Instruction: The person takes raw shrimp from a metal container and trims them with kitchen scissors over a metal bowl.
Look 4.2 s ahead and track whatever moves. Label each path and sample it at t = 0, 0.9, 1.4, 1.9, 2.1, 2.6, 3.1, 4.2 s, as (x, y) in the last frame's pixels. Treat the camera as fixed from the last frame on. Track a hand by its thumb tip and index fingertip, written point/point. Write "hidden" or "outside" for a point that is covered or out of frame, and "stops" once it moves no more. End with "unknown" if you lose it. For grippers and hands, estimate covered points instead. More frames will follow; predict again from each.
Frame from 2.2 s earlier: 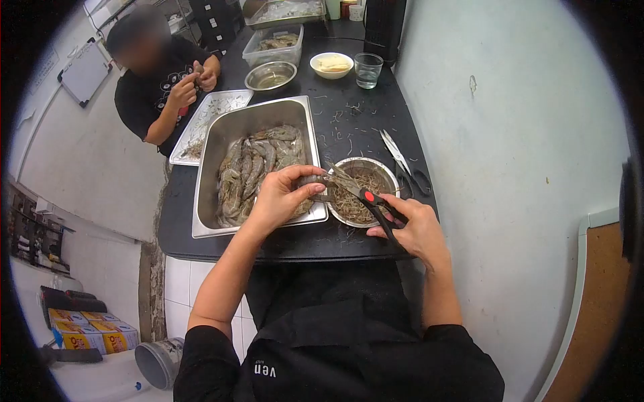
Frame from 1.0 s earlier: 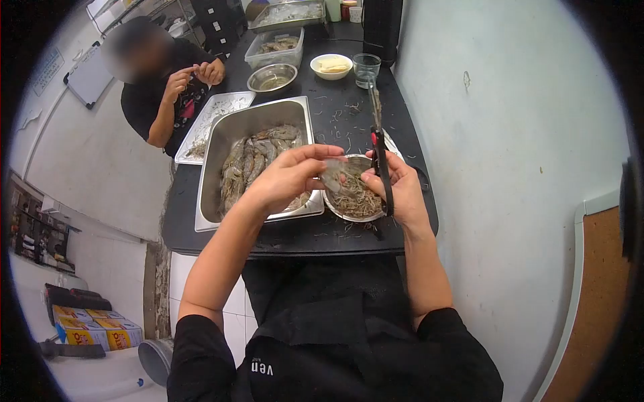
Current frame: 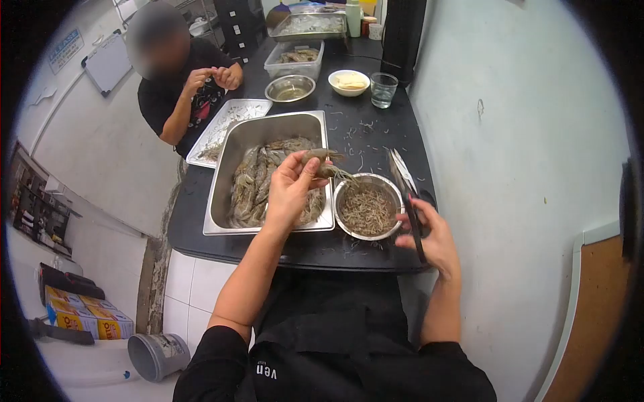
black kitchen scissors with red pivot: (410, 201) (377, 214) (375, 214) (377, 215) (376, 216) (380, 217) (384, 209) (394, 204)
raw gray shrimp: (316, 163) (312, 166) (317, 177) (320, 183) (320, 183) (323, 182) (321, 172) (318, 179)
left hand: (316, 160)/(318, 154) (305, 158)/(307, 157) (310, 170)/(313, 166) (317, 175)/(319, 168) (316, 174)/(319, 170) (320, 172)/(326, 171) (320, 160)/(323, 162) (316, 162)/(318, 167)
right hand: (396, 239)/(406, 204) (371, 259)/(393, 216) (375, 254)/(395, 208) (379, 255)/(396, 207) (378, 255)/(395, 210) (377, 258)/(391, 219) (375, 247)/(403, 194) (383, 246)/(409, 203)

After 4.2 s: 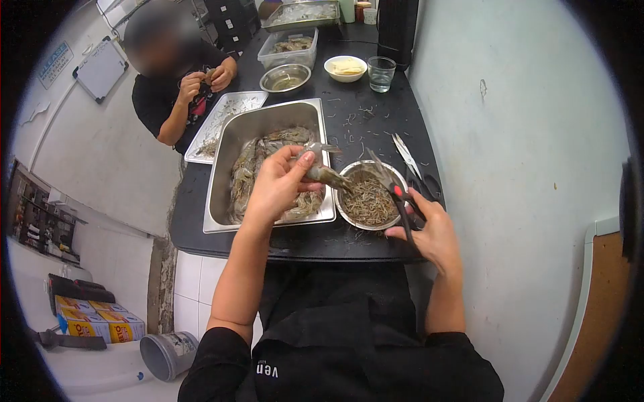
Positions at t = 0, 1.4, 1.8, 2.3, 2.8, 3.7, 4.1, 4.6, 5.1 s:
black kitchen scissors with red pivot: (396, 192) (380, 225) (374, 215) (377, 211) (385, 210) (386, 208) (383, 212) (386, 211) (390, 207)
raw gray shrimp: (315, 169) (301, 162) (319, 173) (324, 174) (338, 172) (344, 173) (343, 178) (343, 177) (348, 179)
left hand: (311, 152)/(314, 156) (293, 142)/(297, 142) (314, 156)/(319, 155) (320, 160)/(324, 157) (334, 166)/(333, 158) (344, 173)/(341, 164) (338, 168)/(340, 162) (339, 171)/(341, 163) (347, 177)/(349, 168)
right hand: (387, 237)/(413, 190) (386, 270)/(378, 225) (376, 267)/(378, 212) (376, 261)/(385, 212) (385, 250)/(396, 218) (382, 248)/(398, 208) (381, 254)/(393, 212) (384, 253)/(397, 210) (387, 242)/(404, 204)

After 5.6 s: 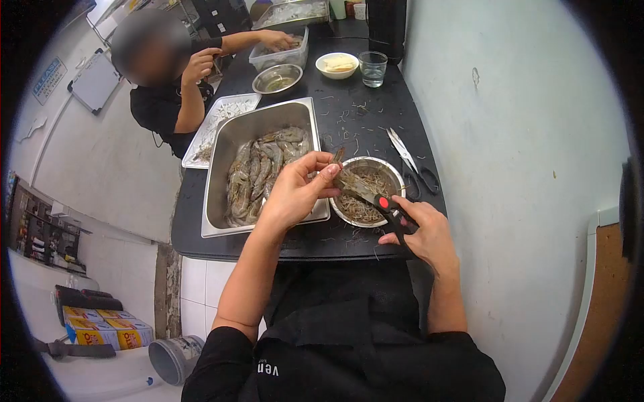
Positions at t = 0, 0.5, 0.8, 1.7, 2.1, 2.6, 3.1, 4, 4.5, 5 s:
black kitchen scissors with red pivot: (382, 202) (386, 204) (387, 201) (386, 199) (389, 199) (393, 199) (409, 191) (367, 198) (369, 199) (392, 184)
raw gray shrimp: (344, 178) (347, 185) (350, 186) (352, 187) (353, 192) (356, 201) (348, 199) (298, 178) (303, 183) (290, 178)
left hand: (336, 167)/(337, 164) (336, 167)/(339, 165) (338, 165)/(339, 161) (338, 162)/(340, 160) (336, 163)/(342, 164) (339, 170)/(346, 172) (328, 171)/(336, 171) (268, 163)/(277, 160) (275, 165)/(283, 162) (262, 162)/(269, 158)
right hand: (382, 240)/(396, 198) (386, 238)/(399, 202) (385, 236)/(398, 200) (384, 234)/(396, 197) (389, 226)/(399, 193) (399, 216)/(405, 190) (400, 213)/(408, 187) (374, 226)/(384, 187) (380, 220)/(387, 190) (386, 218)/(402, 180)

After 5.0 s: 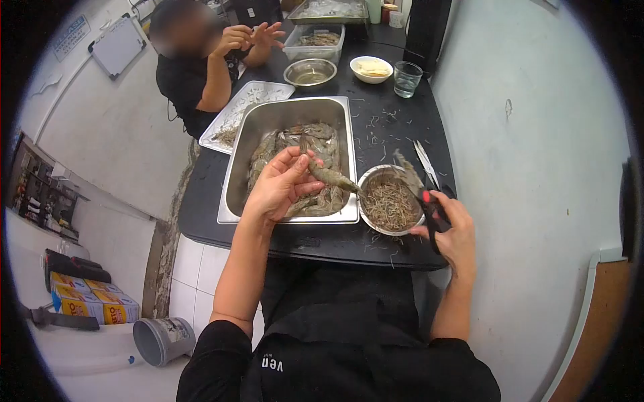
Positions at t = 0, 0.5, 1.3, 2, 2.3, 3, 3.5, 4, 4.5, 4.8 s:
black kitchen scissors with red pivot: (425, 197) (437, 196) (411, 209) (428, 197) (433, 193) (415, 151) (427, 151) (408, 172) (414, 214) (409, 215)
raw gray shrimp: (328, 176) (270, 113) (250, 101) (250, 101) hidden hidden hidden hidden hidden hidden
raw gray shrimp: hidden hidden hidden (328, 139) (328, 136) (377, 192) (387, 186) (366, 182) (343, 170) (343, 171)
left hand: (302, 155)/(309, 152) (246, 102)/(252, 104) (295, 115)/(294, 107) (320, 135)/(318, 131) (323, 137)/(317, 131) (374, 194)/(382, 167) (379, 202)/(371, 171) (366, 186)/(372, 172) (352, 173)/(352, 164) (351, 176)/(352, 167)
right hand: (414, 229)/(435, 195) (425, 224)/(445, 195) (406, 241)/(424, 208) (419, 231)/(437, 205) (418, 224)/(436, 200) (391, 188)/(399, 157) (401, 185)/(409, 164) (383, 208)/(401, 169) (406, 255)/(426, 212) (404, 256)/(421, 216)

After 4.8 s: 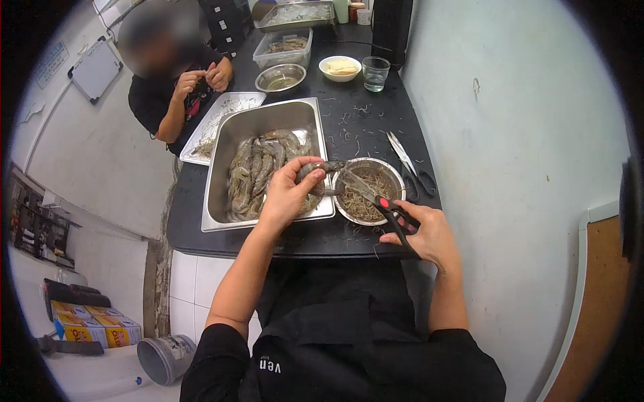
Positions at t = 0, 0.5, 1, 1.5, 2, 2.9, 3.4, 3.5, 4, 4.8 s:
black kitchen scissors with red pivot: (382, 203) (382, 202) (388, 202) (388, 202) (381, 198) (384, 206) (389, 210) (393, 209) (371, 150) (378, 140)
raw gray shrimp: (313, 168) (315, 170) (315, 170) (314, 171) (318, 177) (332, 185) (335, 186) (332, 187) (335, 196) (350, 188)
left hand: (321, 171)/(322, 163) (322, 173)/(322, 164) (322, 174)/(322, 165) (321, 174)/(322, 165) (326, 180)/(328, 169) (343, 190)/(341, 184) (346, 192)/(345, 186) (343, 192)/(341, 187) (344, 185)/(348, 174) (334, 188)/(353, 177)
right hand: (383, 243)/(396, 203) (384, 242)/(398, 203) (388, 240)/(403, 201) (388, 239)/(403, 202) (382, 235)/(399, 199) (385, 239)/(396, 210) (389, 244)/(399, 219) (395, 243)/(405, 217) (359, 188)/(365, 158) (366, 178)/(363, 165)

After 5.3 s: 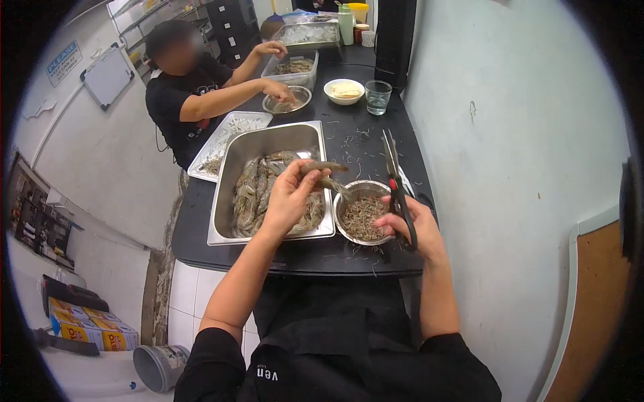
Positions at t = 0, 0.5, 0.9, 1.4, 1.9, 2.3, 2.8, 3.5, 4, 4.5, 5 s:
black kitchen scissors with red pivot: (394, 185) (374, 220) (370, 230) (352, 228) (355, 230) (363, 226) (374, 237) (367, 225) stops
raw gray shrimp: (317, 175) (295, 173) (283, 181) (292, 190) (292, 192) (292, 193) (282, 190) (298, 194) (307, 201) stops
left hand: (317, 171)/(321, 164) (286, 159)/(292, 156) (273, 169)/(280, 166) (283, 180)/(288, 172) (282, 183)/(288, 171) (283, 182)/(288, 175) (271, 181)/(278, 173) (287, 183)/(296, 176) (298, 187)/(308, 177) stops
right hand: (386, 214)/(384, 199) (372, 260)/(388, 214) (366, 273)/(376, 225) (355, 265)/(370, 222) (359, 267)/(372, 224) (364, 265)/(379, 222) (375, 275)/(388, 233) (371, 263)/(387, 215) (372, 262)/(386, 209) (373, 261)/(387, 209) (373, 263)/(386, 214)

